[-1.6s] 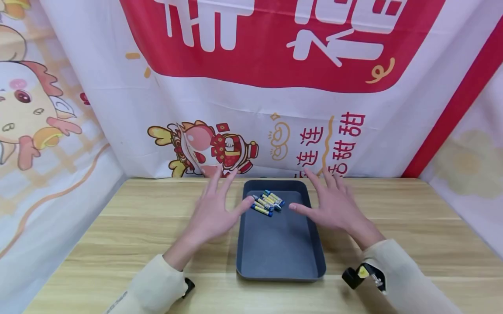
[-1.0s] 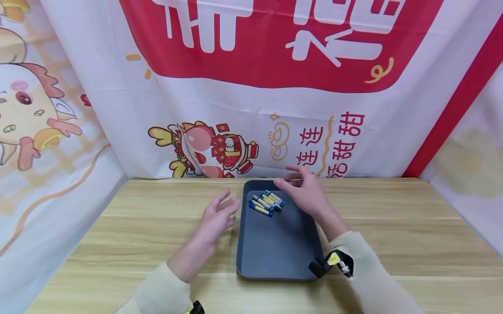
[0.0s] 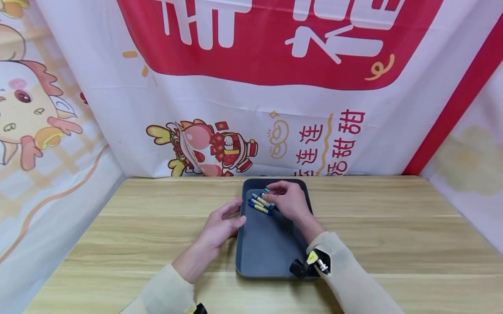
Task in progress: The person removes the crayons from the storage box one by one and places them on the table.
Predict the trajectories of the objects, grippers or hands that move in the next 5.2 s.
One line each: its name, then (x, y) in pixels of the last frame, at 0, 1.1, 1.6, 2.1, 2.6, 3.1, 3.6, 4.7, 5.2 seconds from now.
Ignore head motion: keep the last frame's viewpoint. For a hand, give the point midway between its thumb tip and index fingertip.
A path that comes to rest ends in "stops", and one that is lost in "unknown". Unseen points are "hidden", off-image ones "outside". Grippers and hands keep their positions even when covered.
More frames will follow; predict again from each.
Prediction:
gray crayon with yellow wrapper: (262, 201) (261, 201) (258, 199) (265, 189) (282, 181) (312, 181) (317, 190) stops
right hand: (262, 191) (258, 202) (258, 199) (265, 191) (281, 182) (308, 180) (315, 189) stops

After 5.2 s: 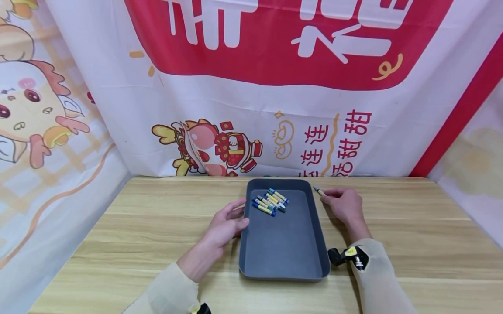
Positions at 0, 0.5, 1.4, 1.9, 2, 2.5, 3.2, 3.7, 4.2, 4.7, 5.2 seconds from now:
right hand: (319, 194) (321, 186) (301, 166) (286, 169) (282, 170) (275, 178) (270, 195) (269, 199) (267, 202) (262, 204) (258, 211)

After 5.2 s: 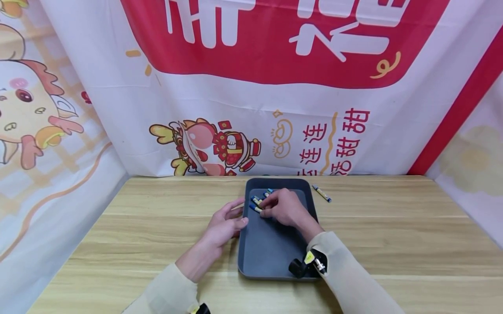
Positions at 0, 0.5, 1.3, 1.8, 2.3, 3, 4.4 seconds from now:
blue crayon with yellow wrapper: (259, 209) (260, 212) (259, 207) (263, 199) (271, 190) (304, 179) (324, 190)
right hand: (257, 210) (256, 213) (258, 207) (260, 200) (270, 191) (302, 179) (320, 189)

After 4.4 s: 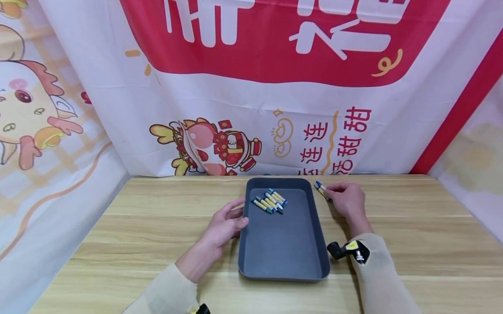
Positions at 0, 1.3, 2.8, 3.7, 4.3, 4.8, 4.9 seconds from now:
right hand: (321, 188) (323, 190) (284, 171) (271, 190) (269, 197) stops

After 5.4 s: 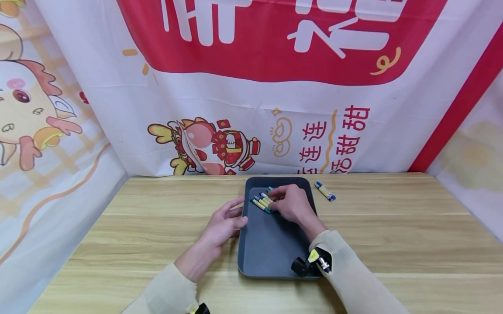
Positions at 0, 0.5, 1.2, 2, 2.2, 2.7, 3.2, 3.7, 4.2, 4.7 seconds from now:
white crayon with yellow wrapper: (268, 199) (266, 200) (268, 202) (268, 203) (268, 203) (269, 203) (269, 201) (272, 196) (275, 190) (292, 180)
right hand: (264, 199) (263, 199) (263, 200) (265, 201) (265, 201) (264, 203) (265, 199) (269, 194) (272, 189) (291, 180)

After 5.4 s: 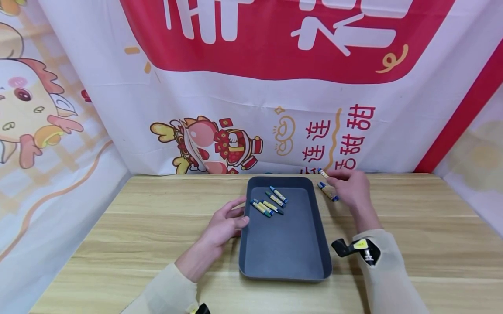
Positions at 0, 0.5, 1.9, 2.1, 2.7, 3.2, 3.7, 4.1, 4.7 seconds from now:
white crayon with yellow wrapper: (326, 175) (331, 182) (331, 188) (331, 189) (330, 189) (334, 193) stops
right hand: (323, 175) (328, 182) (328, 185) (328, 185) (328, 184) (327, 177) (307, 165) (291, 167) (280, 175)

